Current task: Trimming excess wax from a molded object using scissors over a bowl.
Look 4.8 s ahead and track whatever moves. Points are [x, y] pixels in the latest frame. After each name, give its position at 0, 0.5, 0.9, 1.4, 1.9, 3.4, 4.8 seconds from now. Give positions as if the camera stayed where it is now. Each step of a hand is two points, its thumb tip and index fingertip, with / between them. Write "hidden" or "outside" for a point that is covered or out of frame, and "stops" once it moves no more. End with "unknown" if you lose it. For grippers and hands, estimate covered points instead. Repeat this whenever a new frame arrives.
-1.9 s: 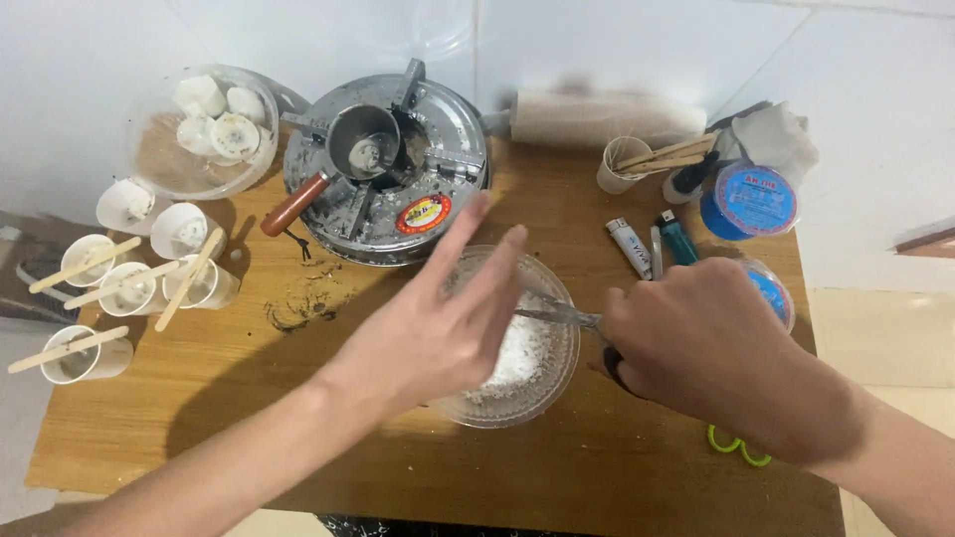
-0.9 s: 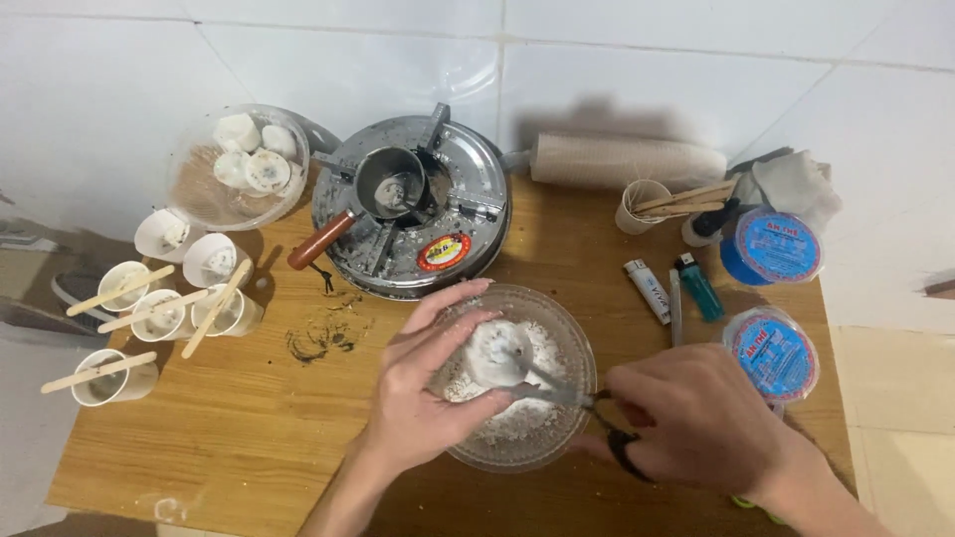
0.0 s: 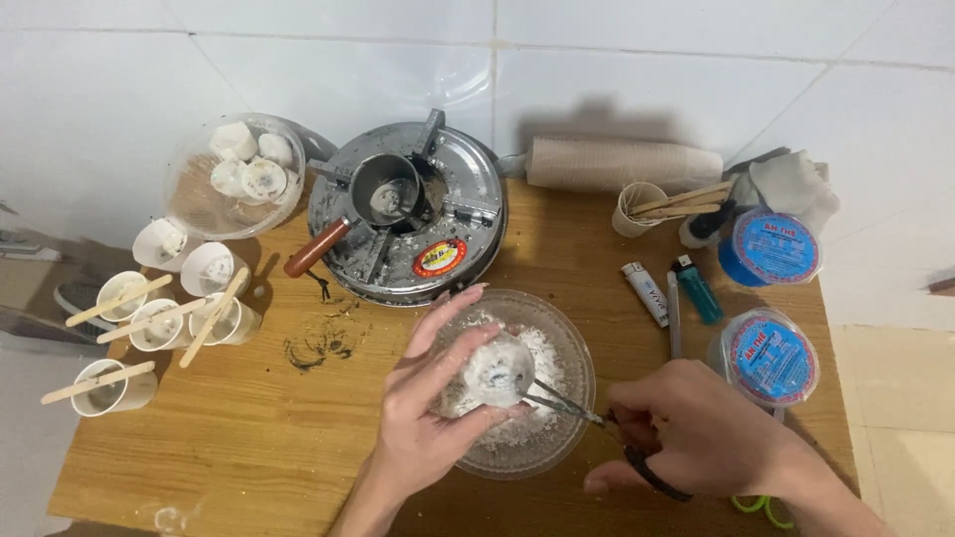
black-handled scissors: [594, 418] [592, 407] [575, 410] [572, 411] [589, 423] [572, 420] [533, 397]
left hand: [523, 410]/[492, 330] [501, 386]/[490, 338] [496, 399]/[480, 345] [500, 403]/[484, 348] [493, 390]/[467, 351] [503, 399]/[464, 375] [519, 399]/[551, 379]
right hand: [587, 488]/[653, 445] [574, 467]/[641, 440] [562, 459]/[618, 435] [557, 448]/[615, 432] [537, 483]/[624, 457] [542, 457]/[623, 453] [564, 455]/[584, 405]

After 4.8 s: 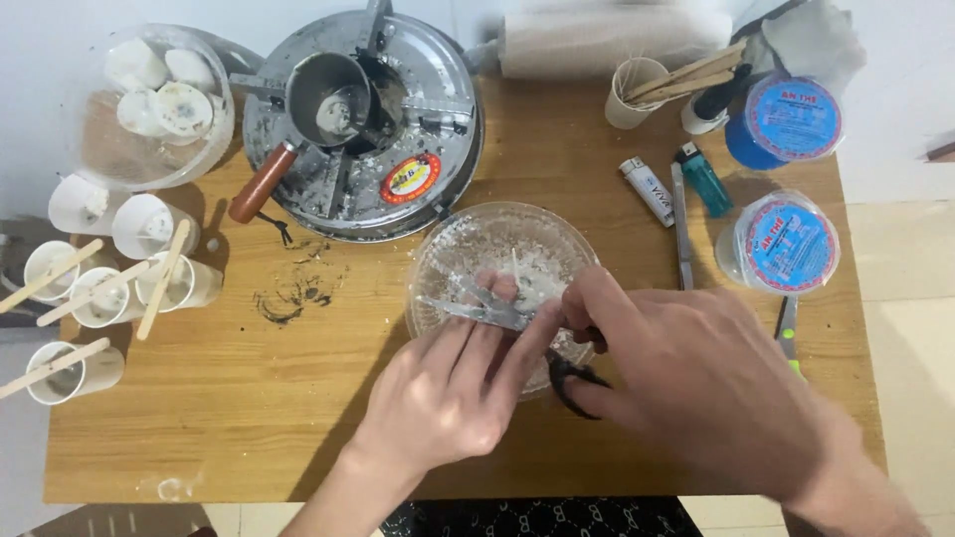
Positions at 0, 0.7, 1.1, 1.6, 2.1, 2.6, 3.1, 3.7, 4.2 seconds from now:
black-handled scissors: [534, 322] [564, 338] [542, 364] [551, 362] [550, 363] [563, 363] [575, 364] stops
white molded wax candle: hidden [489, 314] [477, 315] [478, 308] [479, 301] [482, 299] [511, 302] [505, 300] [501, 301]
left hand: [520, 328]/[556, 300] [492, 331]/[443, 303] [486, 340]/[407, 322] [487, 330]/[416, 314] [486, 325]/[410, 299] [481, 321]/[436, 294] [477, 308]/[500, 293] [481, 322]/[490, 292] [481, 322]/[482, 286]
right hand: [574, 377]/[592, 323] [583, 413]/[627, 342] [540, 421]/[605, 388] [552, 414]/[616, 382] [549, 410]/[618, 390] [576, 413]/[635, 394] [588, 425]/[639, 366] [572, 417]/[629, 356] [577, 423]/[637, 359]

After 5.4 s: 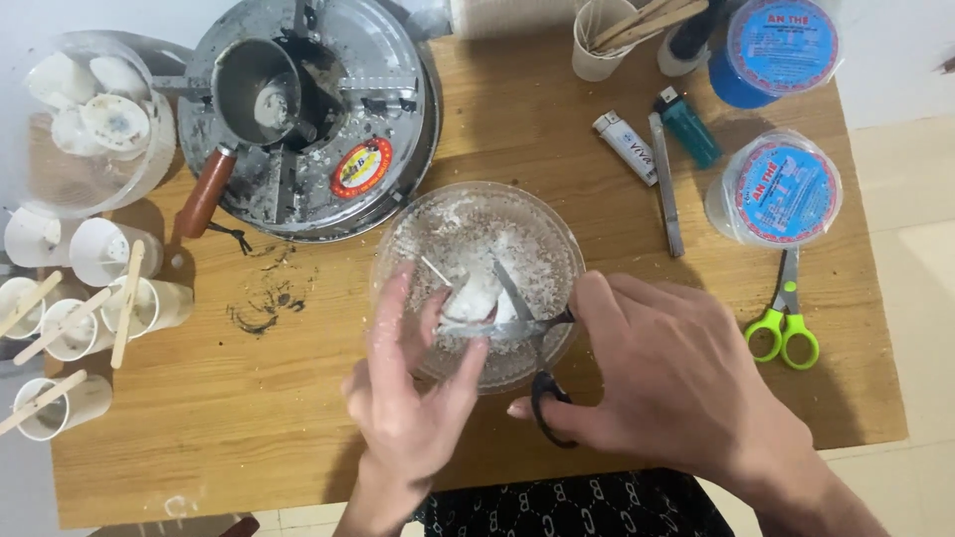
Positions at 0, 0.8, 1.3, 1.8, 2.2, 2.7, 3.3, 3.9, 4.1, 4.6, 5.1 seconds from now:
black-handled scissors: [533, 328] [532, 341] [522, 342] [536, 337] [535, 334] [537, 337] [539, 340] [547, 343] [544, 344] [541, 340] [544, 322]
white molded wax candle: [472, 295] [461, 298] [447, 301] [473, 309] [464, 305] [457, 303] [467, 306] [471, 311] [463, 308] [472, 308] [479, 308]
left hand: [479, 325]/[397, 287] [477, 315]/[404, 292] [461, 317]/[382, 294] [484, 329]/[403, 301] [478, 316]/[404, 297] [473, 318]/[392, 303] [482, 319]/[405, 303] [487, 322]/[411, 306] [476, 315]/[397, 306] [486, 319]/[415, 306] [484, 325]/[424, 295]
right hand: [518, 400]/[593, 326] [551, 404]/[593, 358] [507, 404]/[590, 368] [553, 383]/[607, 358] [546, 369]/[599, 356] [542, 372]/[588, 344] [540, 365]/[584, 357] [536, 365]/[595, 360] [539, 362]/[598, 370] [530, 372]/[599, 365] [514, 380]/[600, 330]

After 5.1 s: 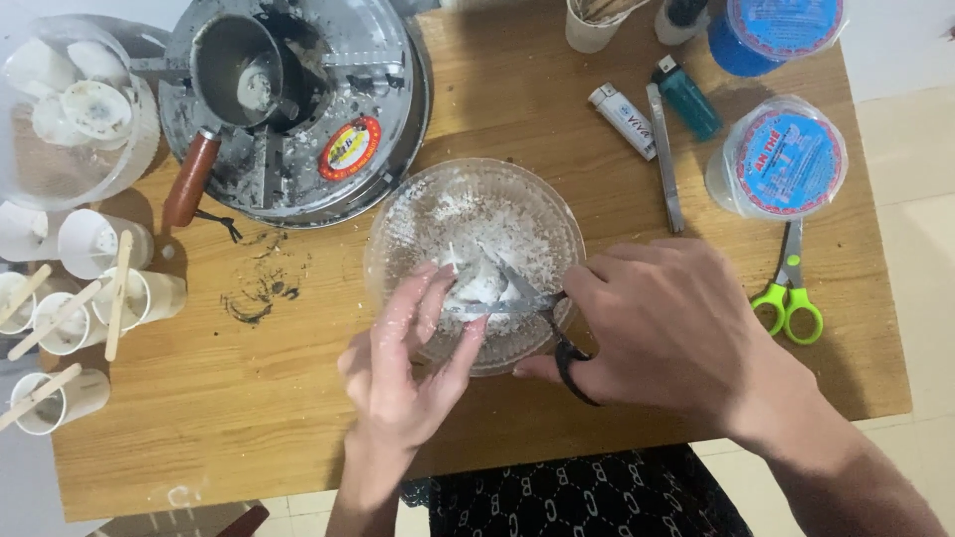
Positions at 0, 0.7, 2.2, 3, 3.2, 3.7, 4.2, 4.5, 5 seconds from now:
black-handled scissors: [542, 303] [544, 300] [534, 311] [572, 305] [575, 294] [554, 287] [561, 292] stops
white molded wax candle: [475, 289] [472, 287] [453, 278] [417, 258] [412, 258] [451, 276] [452, 284] stops
left hand: [480, 307]/[417, 278] [469, 313]/[414, 270] [459, 297]/[402, 274] [429, 287]/[352, 243] [428, 295]/[379, 249] [457, 313]/[422, 253] [447, 318]/[418, 271] stops
right hand: [512, 362]/[599, 308] [517, 354]/[602, 304] [512, 349]/[595, 340] [547, 359]/[647, 347] [556, 355]/[652, 323] [536, 357]/[623, 295] [550, 335]/[636, 306] [527, 363]/[619, 305] [539, 366]/[625, 311]

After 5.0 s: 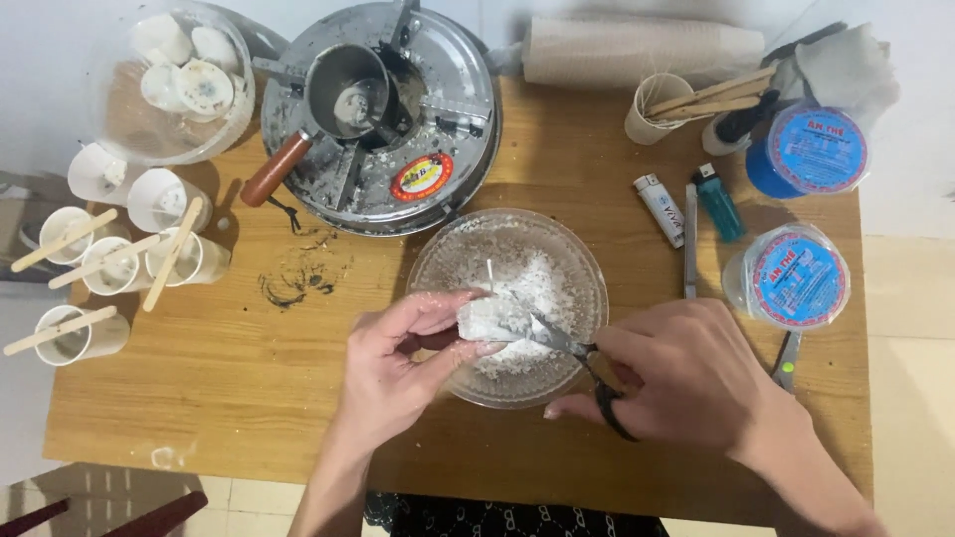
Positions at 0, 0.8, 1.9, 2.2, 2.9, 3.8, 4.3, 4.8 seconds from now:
black-handled scissors: [577, 349] [583, 352] [575, 359] [580, 356] [574, 350] [576, 358] [589, 399] [580, 395]
white molded wax candle: [492, 318] [480, 315] [494, 329] [500, 331] [489, 318] [481, 304] [502, 294] [500, 295]
left hand: [479, 350]/[467, 299] [476, 349]/[459, 301] [484, 363]/[468, 310] [486, 356]/[476, 308] [485, 339]/[460, 297] [472, 323]/[466, 315] [478, 309]/[462, 278] [499, 358]/[469, 259]
right hand: [549, 409]/[638, 377] [557, 394]/[650, 380] [541, 423]/[634, 382] [552, 401]/[634, 383] [551, 381]/[629, 389] [537, 430]/[630, 405] [552, 449]/[646, 421] [555, 439]/[643, 423]

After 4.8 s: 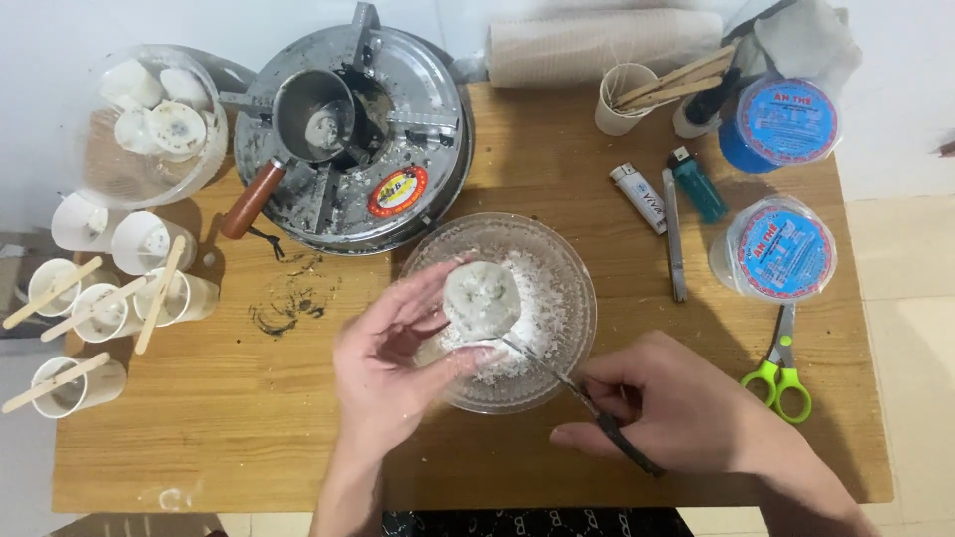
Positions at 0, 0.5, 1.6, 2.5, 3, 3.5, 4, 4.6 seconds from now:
black-handled scissors: [576, 391] [577, 394] [602, 377] [564, 370] [554, 378] [560, 392] [568, 365] [570, 373]
white molded wax candle: [480, 300] [486, 326] [495, 321] [494, 325] [485, 330] [473, 325] [478, 327] [484, 332]
left hand: [486, 363]/[446, 267] [499, 390]/[462, 295] [506, 383]/[496, 277] [515, 344]/[468, 291] [508, 352]/[463, 296] [496, 343]/[447, 291] [502, 369]/[479, 283] [502, 380]/[487, 287]
right hand: [556, 438]/[641, 413] [567, 452]/[641, 421] [580, 416]/[667, 395] [537, 403]/[616, 418] [509, 440]/[612, 422] [522, 423]/[620, 425] [531, 442]/[633, 394] [538, 426]/[624, 407]

